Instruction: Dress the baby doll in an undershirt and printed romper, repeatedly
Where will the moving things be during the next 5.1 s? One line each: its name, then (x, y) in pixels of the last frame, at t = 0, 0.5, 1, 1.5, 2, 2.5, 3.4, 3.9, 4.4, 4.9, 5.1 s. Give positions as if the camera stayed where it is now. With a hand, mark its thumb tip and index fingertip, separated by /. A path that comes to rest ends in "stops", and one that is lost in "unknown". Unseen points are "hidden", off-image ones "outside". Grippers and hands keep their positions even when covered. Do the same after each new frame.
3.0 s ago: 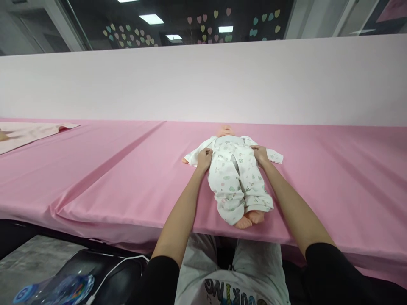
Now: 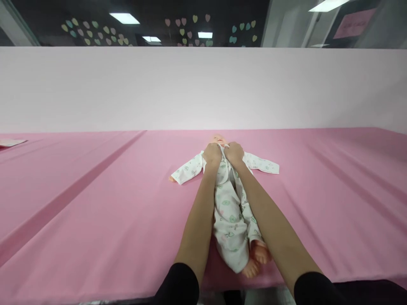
left hand: (218, 146)/(219, 149) (219, 145)/(221, 146) (221, 147)/(223, 146) (221, 146)/(221, 147) (219, 147)/(220, 148) (223, 155)/(224, 153) (226, 155)/(226, 154) (225, 153)/(225, 153) (223, 156)/(222, 150) (221, 160)/(224, 156) (222, 164)/(226, 161)
right hand: (227, 147)/(226, 148) (229, 145)/(225, 144) (226, 147)/(223, 147) (223, 147)/(222, 148) (223, 149)/(222, 148) (227, 157)/(230, 159) (232, 157)/(231, 157) (231, 156)/(228, 157) (228, 157)/(229, 156) (229, 157)/(230, 156) (229, 168)/(236, 166)

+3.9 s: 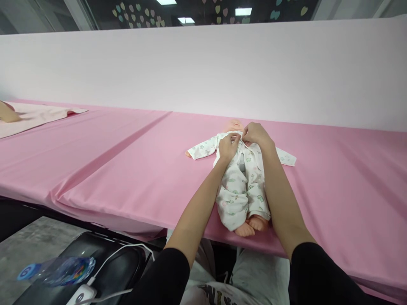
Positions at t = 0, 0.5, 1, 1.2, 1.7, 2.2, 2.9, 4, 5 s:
left hand: (240, 136)/(240, 137) (238, 139)/(237, 134) (235, 142)/(238, 139) (235, 146)/(240, 144) (241, 146)/(243, 144) stops
right hand: (245, 140)/(242, 140) (243, 141)/(243, 139) (243, 141)/(244, 140) (241, 150)/(248, 149) (249, 146)/(250, 146) (244, 150)/(246, 146) (245, 149)/(244, 146) (248, 154)/(250, 152) (247, 152)/(246, 151)

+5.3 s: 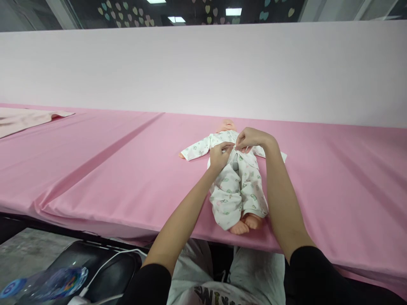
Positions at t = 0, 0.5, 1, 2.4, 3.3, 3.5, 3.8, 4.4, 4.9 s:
left hand: (232, 147)/(236, 145) (235, 144)/(231, 140) (234, 146)/(230, 138) (236, 160)/(233, 149) (229, 154)/(227, 158) (238, 160)/(238, 163) (238, 163)/(237, 170) (233, 160)/(233, 169) (234, 161)/(233, 171)
right hand: (236, 152)/(238, 149) (235, 153)/(237, 150) (234, 155)/(238, 151) (233, 149)/(234, 150) (251, 156)/(248, 155) (245, 161)/(240, 161) (242, 167)/(237, 168) stops

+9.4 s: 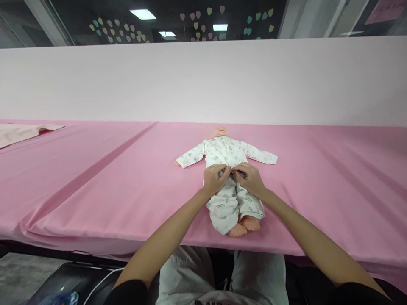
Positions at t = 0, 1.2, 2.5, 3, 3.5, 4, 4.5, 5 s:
left hand: (229, 166)/(228, 176) (229, 166)/(228, 176) (229, 166)/(228, 176) (229, 166)/(228, 176) (228, 166)/(228, 176) (229, 166)/(229, 174) (230, 149)/(228, 154) (223, 137)/(223, 138)
right hand: (236, 171)/(231, 173) (236, 171)/(231, 173) (235, 171)/(231, 173) (235, 171)/(231, 173) (235, 171)/(231, 173) (231, 136)/(226, 134) (227, 139)/(223, 138) (227, 139)/(224, 137)

